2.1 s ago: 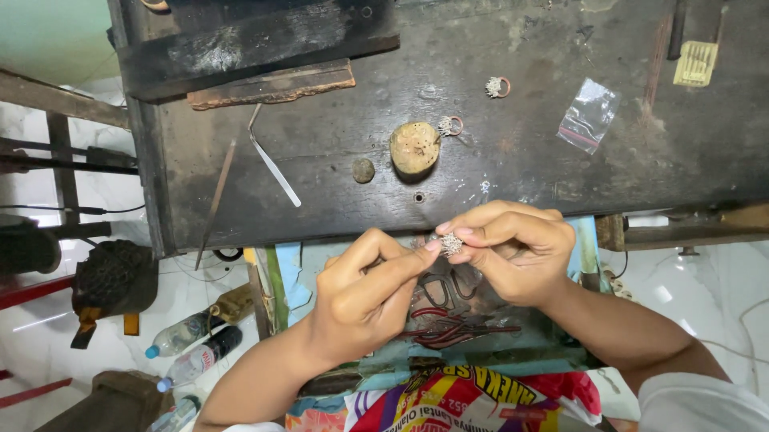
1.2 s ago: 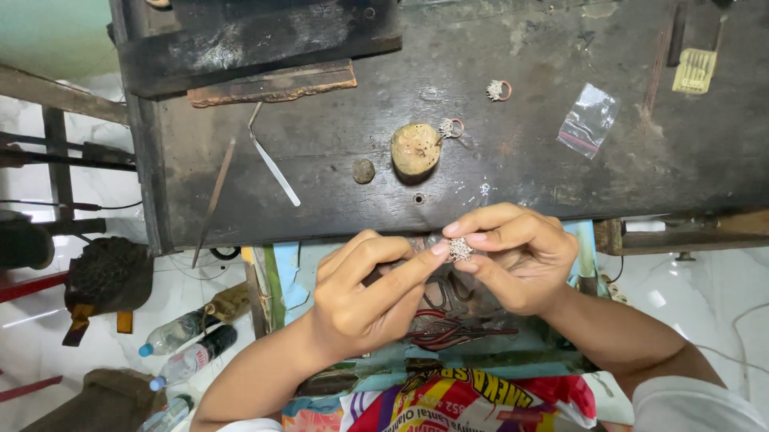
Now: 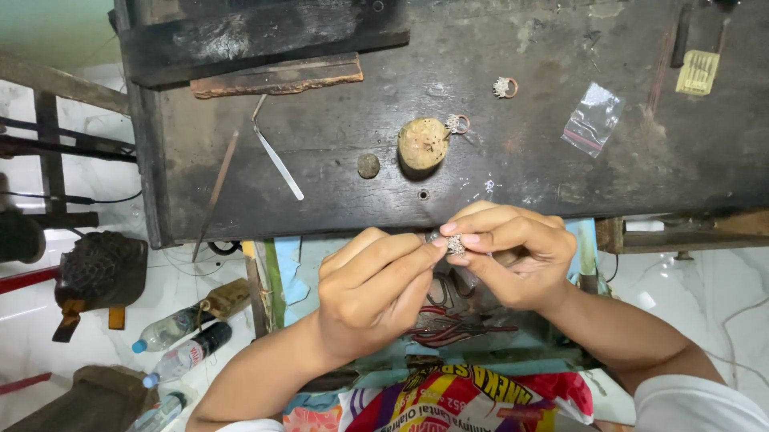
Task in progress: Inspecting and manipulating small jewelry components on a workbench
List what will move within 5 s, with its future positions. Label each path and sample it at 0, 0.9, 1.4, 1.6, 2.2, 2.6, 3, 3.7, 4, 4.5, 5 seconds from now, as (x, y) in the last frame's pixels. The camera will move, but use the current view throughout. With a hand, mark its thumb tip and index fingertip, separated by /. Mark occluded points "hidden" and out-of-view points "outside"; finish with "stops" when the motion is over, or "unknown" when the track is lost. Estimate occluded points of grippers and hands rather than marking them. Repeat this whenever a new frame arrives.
ring with a silver cluster head: (455, 245) (456, 249) (454, 252) (452, 253) (451, 248) (460, 252) (464, 247) (511, 177) (534, 154) (537, 139) (531, 141)
left hand: (426, 249)/(440, 248) (433, 253)/(441, 252) (433, 258)/(438, 255) (433, 257)/(438, 254) (429, 254)/(438, 249) (436, 265)/(444, 253) (380, 202)/(389, 190) (350, 186)/(363, 174) (345, 190)/(363, 173) (442, 208)/(455, 197) (446, 203)/(456, 195)
right hand: (452, 253)/(470, 248) (453, 258)/(471, 249) (455, 259)/(467, 253) (454, 260)/(466, 253) (448, 258)/(461, 244) (454, 268)/(468, 242) (461, 266)/(473, 241) (510, 183)/(526, 170) (534, 161)/(549, 151) (537, 145)/(551, 135) (529, 147)/(542, 137)

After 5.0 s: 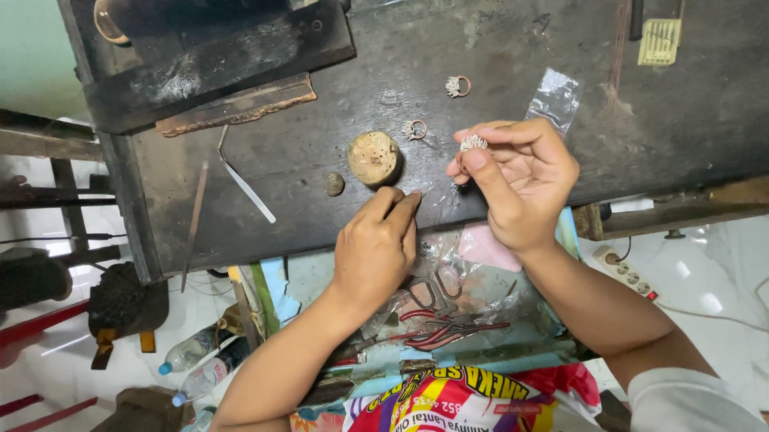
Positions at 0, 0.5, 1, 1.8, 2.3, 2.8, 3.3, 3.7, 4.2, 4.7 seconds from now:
ring with a silver cluster head: (473, 144) (470, 150) (458, 162) (455, 157) (450, 161) (447, 161) (447, 161) (445, 164) (438, 173) (432, 193)
left hand: (408, 211)/(418, 201) (399, 214)/(408, 201) (396, 210)/(408, 201) (394, 209)/(406, 201) (399, 211)/(406, 196) (396, 215)/(407, 198) (399, 215)/(408, 196) (401, 217)/(406, 196) (400, 217)/(406, 197) (371, 233)/(383, 226)
right hand: (471, 150)/(485, 138) (467, 155)/(482, 142) (454, 172)/(472, 152) (457, 174)/(469, 150) (450, 180)/(467, 159) (447, 178)/(464, 157) (448, 179)/(462, 158) (448, 181)/(460, 160) (440, 192)/(454, 166) (424, 210)/(437, 185)

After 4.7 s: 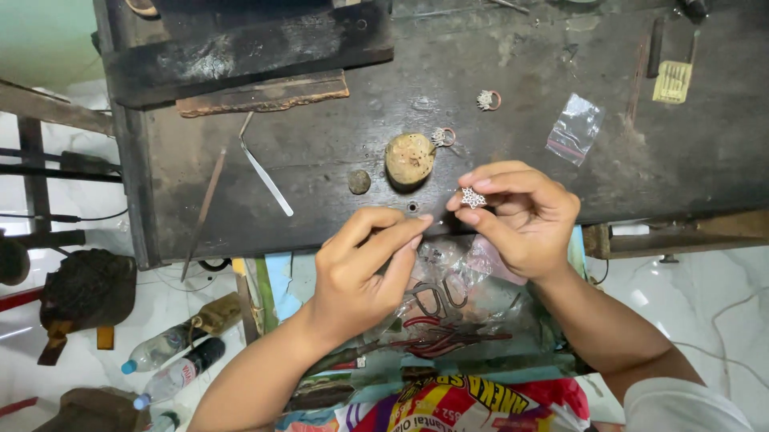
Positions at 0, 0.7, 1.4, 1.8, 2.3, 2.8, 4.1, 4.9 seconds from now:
ring with a silver cluster head: (472, 198) (458, 213) (455, 233) (453, 233) (451, 232) (449, 232) (444, 237) (445, 244)
left hand: (415, 231)/(430, 226) (405, 239)/(427, 233) (411, 245)/(435, 235) (411, 242)/(438, 237) (412, 241)/(439, 236) (410, 242)/(436, 238) (404, 256)/(428, 239) (413, 262)/(431, 246)
right hand: (463, 214)/(478, 190) (463, 225)/(464, 207) (440, 253)/(464, 226) (441, 252)/(463, 228) (440, 250)/(461, 228) (435, 250)/(456, 228) (429, 254)/(459, 238) (438, 251)/(456, 241)

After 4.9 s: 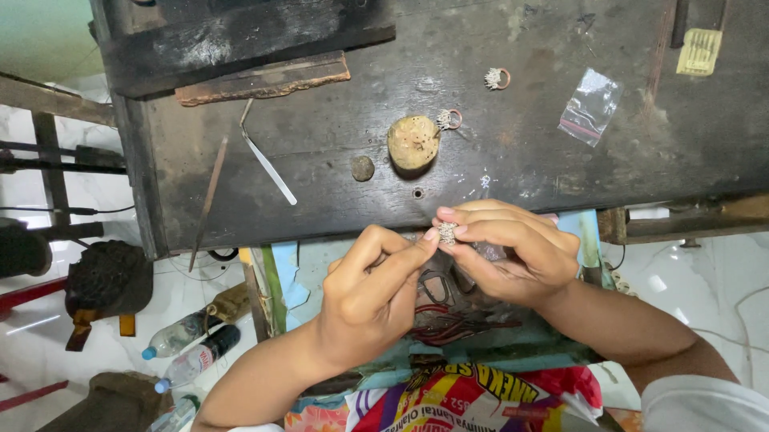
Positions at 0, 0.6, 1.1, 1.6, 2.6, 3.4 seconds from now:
left hand: (414, 251)/(432, 234) (406, 251)/(429, 233) (413, 247)/(432, 237) (412, 251)/(431, 239) (415, 248)/(426, 252) (412, 245)/(423, 243)
right hand: (440, 240)/(458, 230) (444, 243)/(465, 232) (445, 255)/(470, 230) (452, 248)/(466, 233) (446, 254)/(456, 240) (444, 246)/(456, 228)

